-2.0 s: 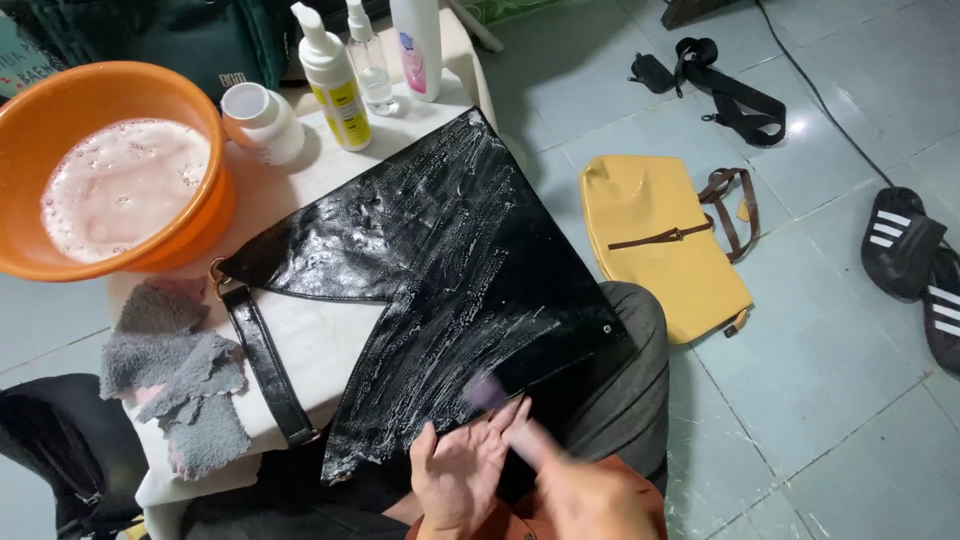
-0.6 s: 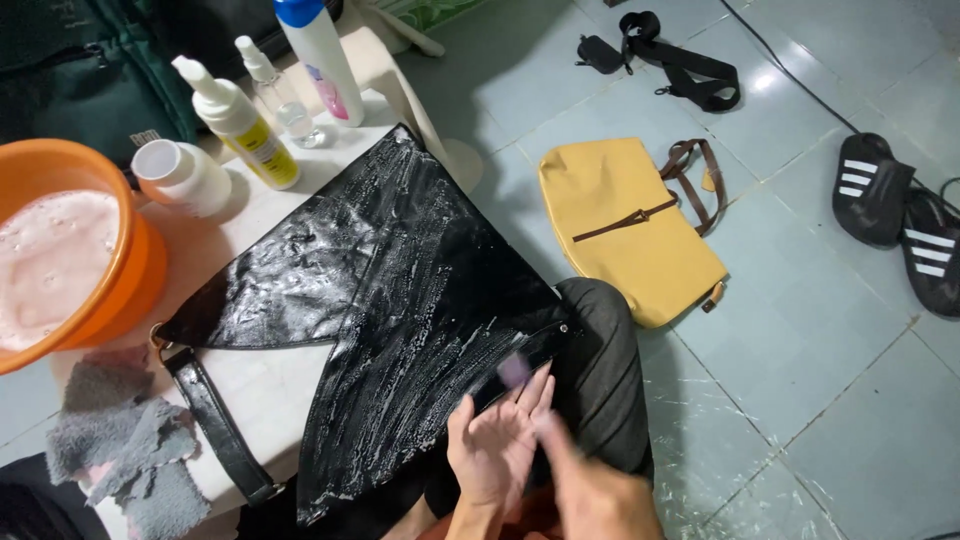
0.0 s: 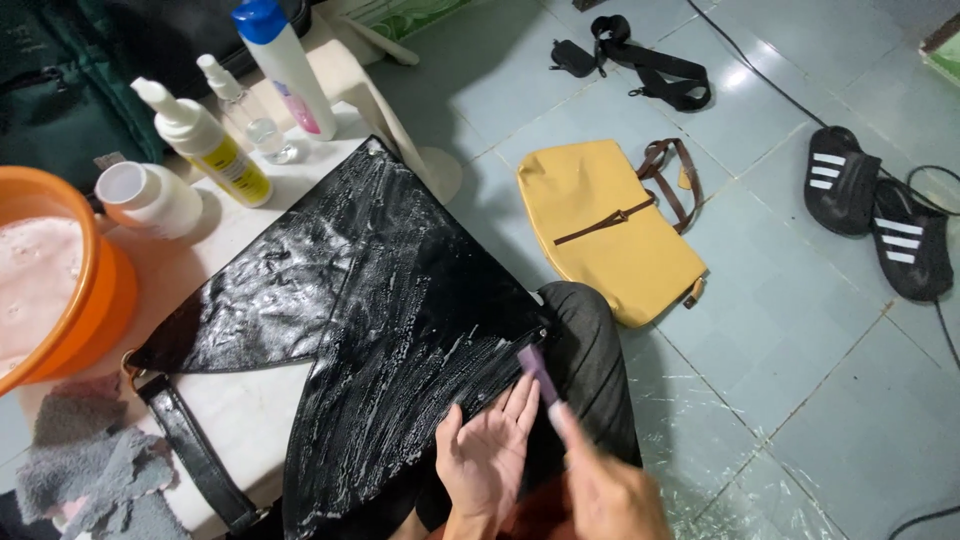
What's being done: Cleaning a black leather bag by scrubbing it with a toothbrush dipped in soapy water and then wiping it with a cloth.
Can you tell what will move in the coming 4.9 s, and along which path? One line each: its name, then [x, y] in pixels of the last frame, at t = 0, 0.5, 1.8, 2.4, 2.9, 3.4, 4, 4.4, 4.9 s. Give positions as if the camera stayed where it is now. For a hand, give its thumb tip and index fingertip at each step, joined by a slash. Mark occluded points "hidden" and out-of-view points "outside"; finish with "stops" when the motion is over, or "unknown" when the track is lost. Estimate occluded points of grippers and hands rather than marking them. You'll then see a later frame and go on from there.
purple and white toothbrush: [549, 395] [574, 353] [500, 352] [499, 318] [468, 313] [450, 293] [484, 325] [453, 260] [493, 294]
left hand: [455, 407]/[511, 380] [492, 371]/[525, 354] [456, 382]/[498, 351] [459, 401]/[488, 352] [439, 414]/[455, 361] [429, 416]/[452, 373] [428, 418]/[444, 377] [421, 418]/[445, 381] [421, 414]/[448, 378]
right hand: [575, 460]/[565, 406] [596, 429]/[589, 371] [543, 413]/[518, 361] [546, 375]/[519, 329] [553, 316]/[485, 307] [527, 271]/[467, 283] [561, 288]/[503, 310] [521, 231]/[470, 245] [541, 259]/[513, 276]

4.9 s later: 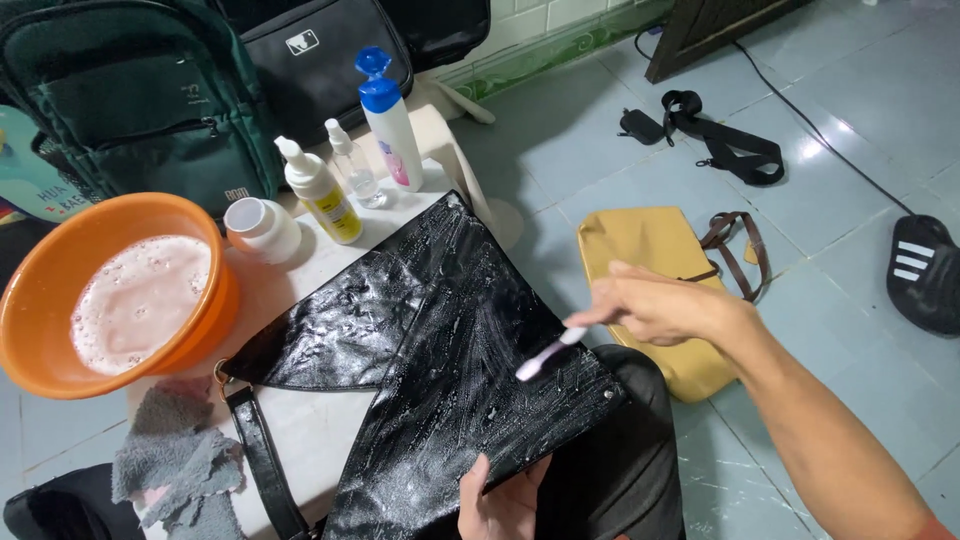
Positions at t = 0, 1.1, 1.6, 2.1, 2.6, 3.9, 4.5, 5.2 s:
purple and white toothbrush: [557, 347] [573, 341] [523, 260] [551, 282] [554, 296] [596, 331] [471, 373] [414, 535]
left hand: [481, 459]/[507, 426] [481, 459]/[494, 426] [478, 463]/[481, 421] [475, 461]/[480, 424] [466, 474]/[469, 431] [460, 467]/[473, 425] outside/[409, 485] outside/[398, 499]
right hand: [607, 317]/[577, 331] [616, 310]/[603, 327] [581, 248]/[542, 250] [611, 267]/[567, 271] [616, 283]/[568, 284] [642, 321]/[607, 320] [528, 406]/[498, 379] outside

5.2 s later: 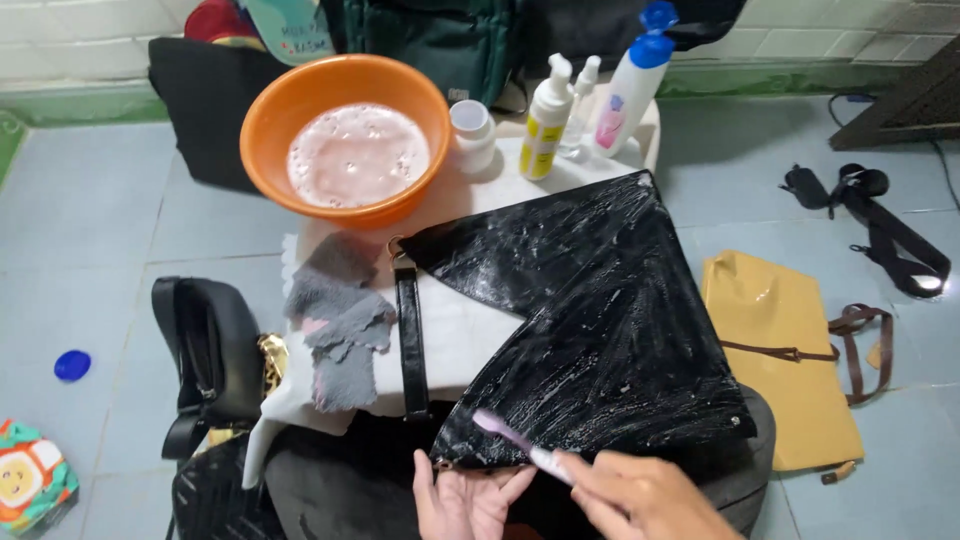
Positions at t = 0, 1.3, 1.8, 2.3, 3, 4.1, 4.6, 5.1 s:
purple and white toothbrush: [528, 447] [501, 484] [496, 517] [577, 440] [668, 375] [576, 475] [678, 442] [657, 465]
left hand: [421, 454]/[484, 417] [452, 449]/[493, 417] [455, 433]/[504, 397] [469, 440]/[517, 406] [500, 443]/[512, 405] [568, 425]/[615, 399] [543, 438]/[589, 487] [598, 421]/[644, 457]
right hand: [587, 498]/[553, 461] outside/[527, 504] outside [616, 504]/[603, 474] [687, 439]/[689, 396] outside/[602, 490] [682, 516]/[696, 467] [674, 534]/[677, 487]

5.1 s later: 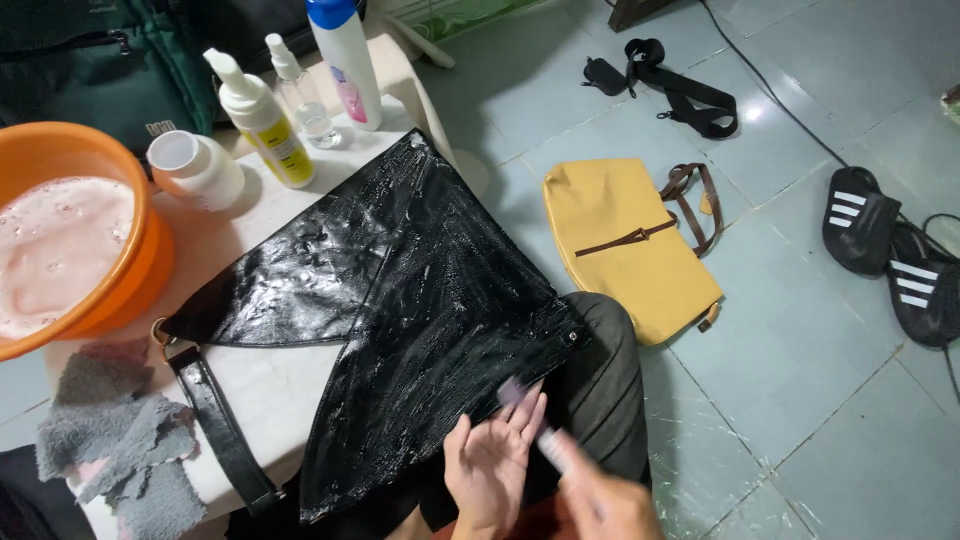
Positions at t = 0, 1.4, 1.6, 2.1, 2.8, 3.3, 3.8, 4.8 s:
purple and white toothbrush: [537, 426] [532, 412] [534, 325] [361, 325] [452, 288] [398, 293] [419, 185] [358, 293]
black leather bag: [405, 321] [420, 327] [405, 326] [426, 314] [402, 309] [409, 302] [435, 291] [435, 287]
left hand: [462, 415]/[511, 433] [514, 394]/[556, 367] [438, 442]/[477, 392] [402, 467]/[420, 418] [395, 465]/[417, 415] [398, 458]/[409, 409] [367, 466]/[371, 434] [354, 465]/[373, 443]
right hand: [570, 486]/[559, 439] [569, 469]/[551, 425] [567, 391]/[557, 344] [414, 358]/[382, 325] [488, 328]/[475, 296] [454, 328]/[428, 293] [452, 227]/[433, 197] [418, 308]/[378, 274]

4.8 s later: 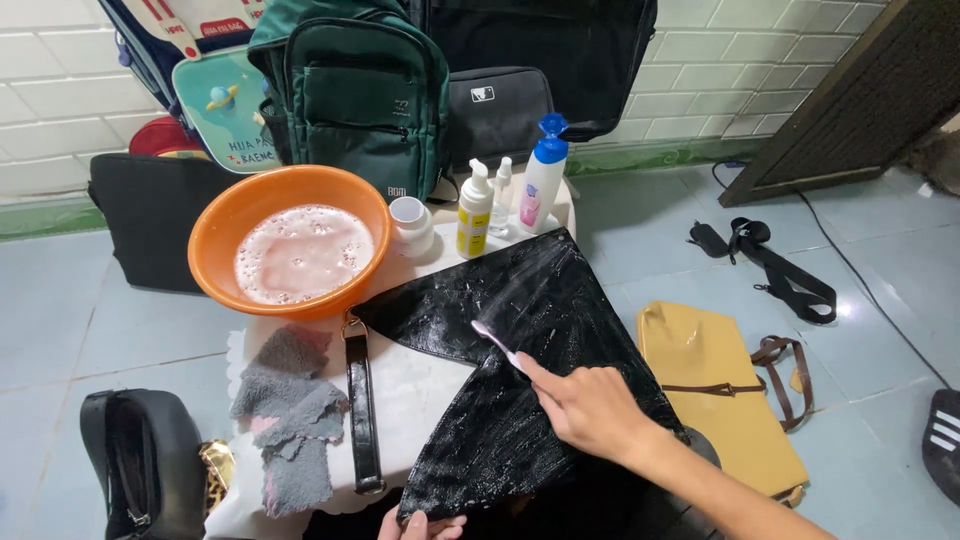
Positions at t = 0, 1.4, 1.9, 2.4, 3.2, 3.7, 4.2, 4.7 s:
purple and white toothbrush: [504, 348] [575, 272] [507, 288] [523, 291] [481, 297] [401, 320] [415, 356] [430, 345]
right hand: [549, 374]/[525, 338] [594, 312]/[580, 283] [537, 326]/[517, 302] [554, 328]/[535, 294] [509, 338]/[487, 310] [428, 360]/[411, 334] [461, 387]/[430, 361] [476, 384]/[444, 352]

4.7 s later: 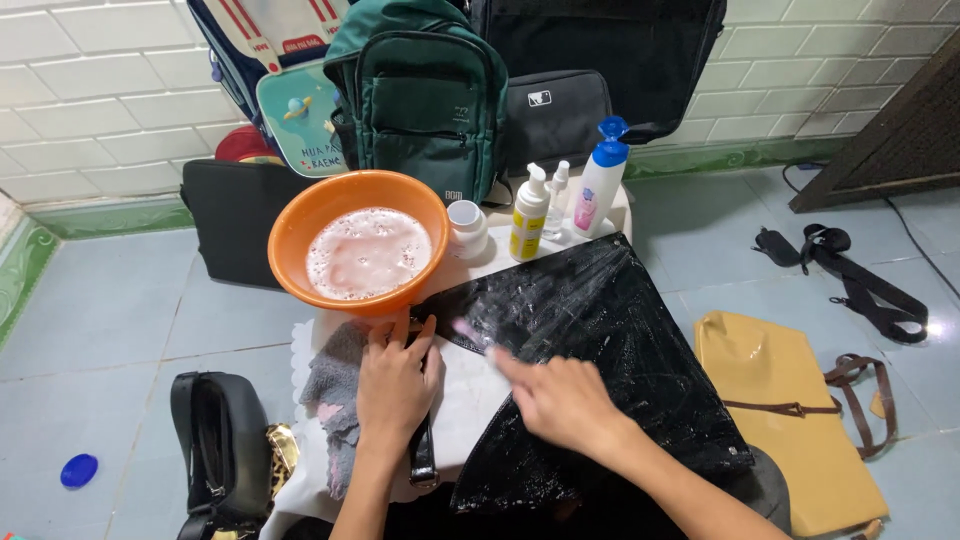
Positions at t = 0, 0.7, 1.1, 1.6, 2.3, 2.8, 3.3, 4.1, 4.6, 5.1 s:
purple and white toothbrush: [483, 343] [498, 330] [533, 317] [521, 318] [522, 352] [566, 322] [556, 334] [532, 356] [619, 308] [612, 339]
right hand: [527, 384]/[496, 351] [536, 356]/[506, 339] [569, 356]/[548, 327] [557, 356]/[529, 328] [562, 393]/[528, 356] [597, 374]/[571, 337] [597, 369]/[560, 333] [578, 389]/[548, 365] [653, 349]/[630, 321] [661, 377]/[630, 352]

